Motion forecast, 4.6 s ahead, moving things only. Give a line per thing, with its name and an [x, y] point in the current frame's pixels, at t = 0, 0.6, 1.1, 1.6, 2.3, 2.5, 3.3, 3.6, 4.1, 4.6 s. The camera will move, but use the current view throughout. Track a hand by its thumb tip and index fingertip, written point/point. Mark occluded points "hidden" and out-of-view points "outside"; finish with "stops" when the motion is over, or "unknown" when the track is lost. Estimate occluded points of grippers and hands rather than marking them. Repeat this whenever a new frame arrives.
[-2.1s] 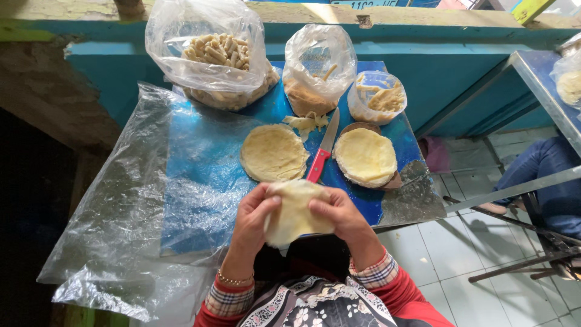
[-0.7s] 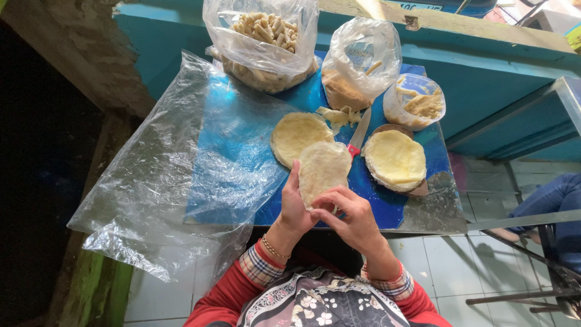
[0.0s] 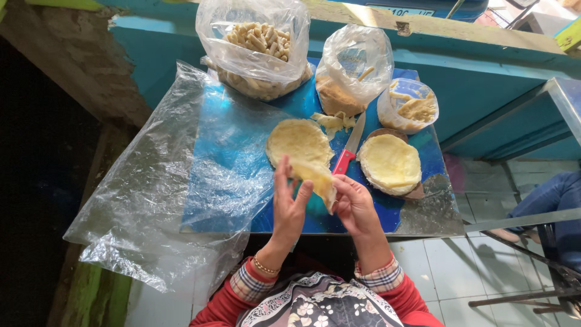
thin round pastry wrapper: [315, 179] [312, 184] [309, 182] [324, 189] [319, 181] [324, 179] [328, 180] [322, 191] [328, 204] [327, 202]
left hand: [309, 182]/[287, 156] [310, 195]/[307, 195] [314, 193]/[308, 189] [318, 197]/[317, 194] [307, 179]/[309, 176] [317, 187]/[318, 184] [299, 175]/[303, 173] [310, 183]/[314, 179] [319, 182]/[321, 182] [324, 190]/[322, 183]
right hand: [338, 181]/[331, 180] [323, 193]/[319, 192] [323, 190]/[318, 187] [324, 193]/[323, 179] [332, 183]/[336, 171] [334, 184]/[329, 172] [356, 177]/[355, 174] [341, 180]/[331, 174] [342, 185]/[341, 179] [330, 185]/[329, 181]

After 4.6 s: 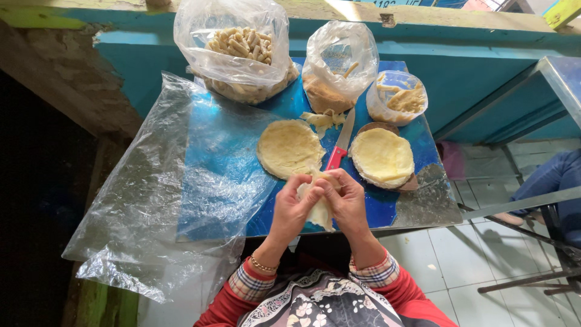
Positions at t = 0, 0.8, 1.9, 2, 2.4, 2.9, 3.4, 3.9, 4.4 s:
thin round pastry wrapper: [320, 200] [339, 179] [372, 170] [397, 163] [372, 150] [375, 155] [377, 155] [379, 158] [382, 159]
thin round pastry wrapper: hidden [302, 190] [259, 193] [245, 193] [254, 194] [258, 194] [267, 194] [275, 198] [288, 205]
left hand: [315, 189]/[313, 181] [283, 176]/[287, 181] [230, 185]/[236, 187] [226, 184]/[232, 186] [234, 185]/[239, 187] [242, 184]/[248, 188] [249, 182]/[255, 185] [257, 185]/[264, 190] [270, 192]/[277, 196]
right hand: [321, 183]/[320, 179] [359, 160]/[360, 159] [403, 146]/[399, 144] [405, 139]/[404, 137] [389, 127]/[387, 127] [386, 130]/[385, 130] [396, 134]/[395, 134] [408, 145]/[411, 145] [413, 151]/[418, 150]

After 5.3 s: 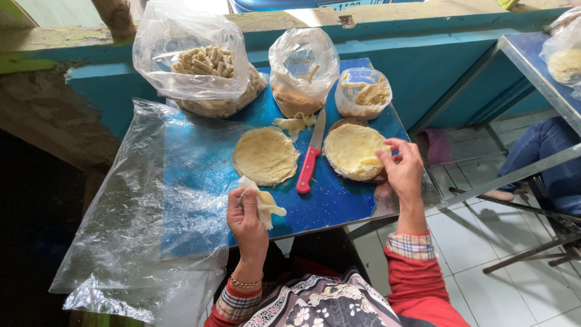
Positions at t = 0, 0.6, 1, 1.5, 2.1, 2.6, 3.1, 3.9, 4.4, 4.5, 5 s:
thin round pastry wrapper: [264, 203] [266, 206] [268, 205] [275, 200] [297, 198] [331, 201] [375, 109] [358, 149] [354, 148] stops
left hand: [247, 192]/[253, 194] [248, 194]/[254, 197] [249, 194]/[255, 196] [259, 188]/[264, 190] [292, 185]/[297, 187] [323, 181]/[335, 181] [369, 106]/[369, 102] [346, 174]/[350, 170] [252, 188]/[250, 175] [243, 188]/[235, 172] [244, 167]/[239, 157]
right hand: [376, 151]/[386, 142] [366, 167]/[369, 158] [368, 162]/[371, 160] [372, 170]/[372, 164] [358, 172]/[366, 158] [357, 186]/[349, 181] [403, 107]/[408, 104] [388, 174]/[380, 165] [268, 186]/[265, 170] [259, 185]/[257, 170] [261, 168]/[265, 163]

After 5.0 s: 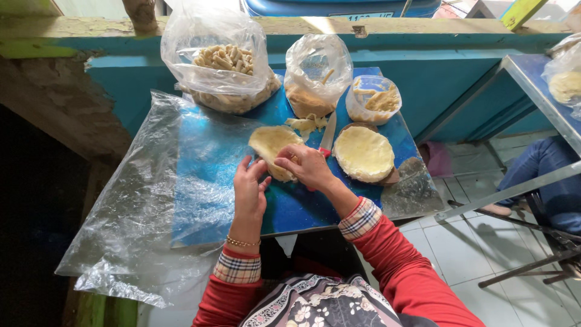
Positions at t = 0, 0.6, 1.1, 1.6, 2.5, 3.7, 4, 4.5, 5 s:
thin round pastry wrapper: hidden hidden hidden hidden hidden [291, 150] [312, 132] [356, 102] [304, 176]
left hand: [262, 161]/[255, 151] [277, 148]/[273, 142] [269, 149]/[269, 141] [277, 156]/[268, 143] [281, 156]/[274, 144] [265, 167]/[259, 155] [263, 169]/[254, 156] [267, 169]/[255, 153] [308, 160]/[298, 156]
right hand: [278, 163]/[282, 158] [290, 159]/[293, 152] [292, 165]/[293, 155] [294, 155]/[290, 155] [285, 151]/[286, 149] [304, 121]/[301, 125] [329, 101]/[326, 106] [377, 81]/[370, 78] [307, 157]/[304, 154]

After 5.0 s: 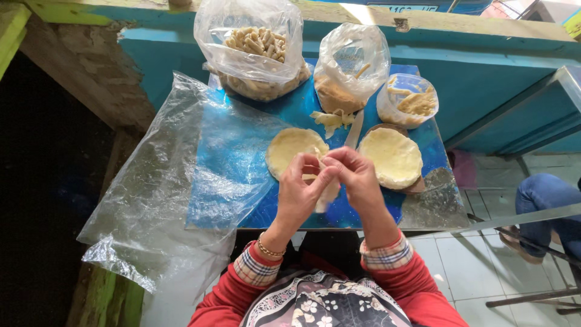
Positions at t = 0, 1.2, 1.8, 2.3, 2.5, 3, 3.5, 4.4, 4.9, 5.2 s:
thin round pastry wrapper: [325, 184] [325, 196] [338, 190] [337, 186] [333, 201] [362, 180] [383, 169] [363, 202] [355, 212] [357, 221]
thin round pastry wrapper: hidden hidden hidden hidden hidden [297, 181] [297, 154] [297, 160] stops
left hand: [332, 168]/[322, 163] [320, 176]/[323, 174] [315, 182]/[319, 179] [335, 183]/[334, 181] [317, 178]/[317, 179] [267, 165]/[271, 168] [309, 158]/[303, 146] [362, 211]/[362, 206] [345, 208]/[347, 201] [347, 206]/[348, 206]
right hand: [331, 163]/[327, 159] [337, 181]/[337, 179] [354, 177]/[356, 175] [344, 190]/[343, 177] [350, 179]/[351, 179] [388, 161]/[387, 159] [409, 149]/[402, 148] [387, 211]/[374, 174] [364, 201]/[361, 200] [360, 201]/[355, 200]

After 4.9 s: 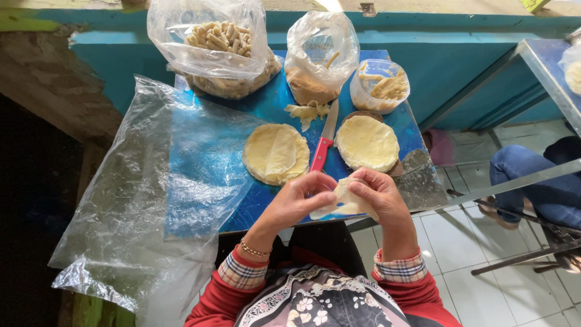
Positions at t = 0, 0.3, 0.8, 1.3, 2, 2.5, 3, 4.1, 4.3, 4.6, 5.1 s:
thin round pastry wrapper: [345, 198] [348, 207] [349, 211] [350, 210] [345, 209] [344, 208] [345, 199] [325, 205] stops
left hand: [334, 196]/[336, 188] [336, 192]/[337, 193] [338, 199]/[333, 196] [329, 198]/[334, 191] [328, 198]/[330, 191] [324, 188]/[326, 181] [331, 188]/[332, 185] [333, 199]/[333, 193] [332, 193]/[334, 186] [331, 192]/[330, 187] [335, 200]/[325, 195]
right hand: [352, 186]/[349, 185] [348, 186]/[344, 186] [344, 193]/[339, 192] [345, 195]/[341, 193] [341, 192]/[337, 192] [343, 192]/[339, 189] [353, 181]/[350, 182] [341, 196]/[341, 185] [336, 193]/[342, 184] [338, 187]/[342, 181] [340, 188]/[340, 185]

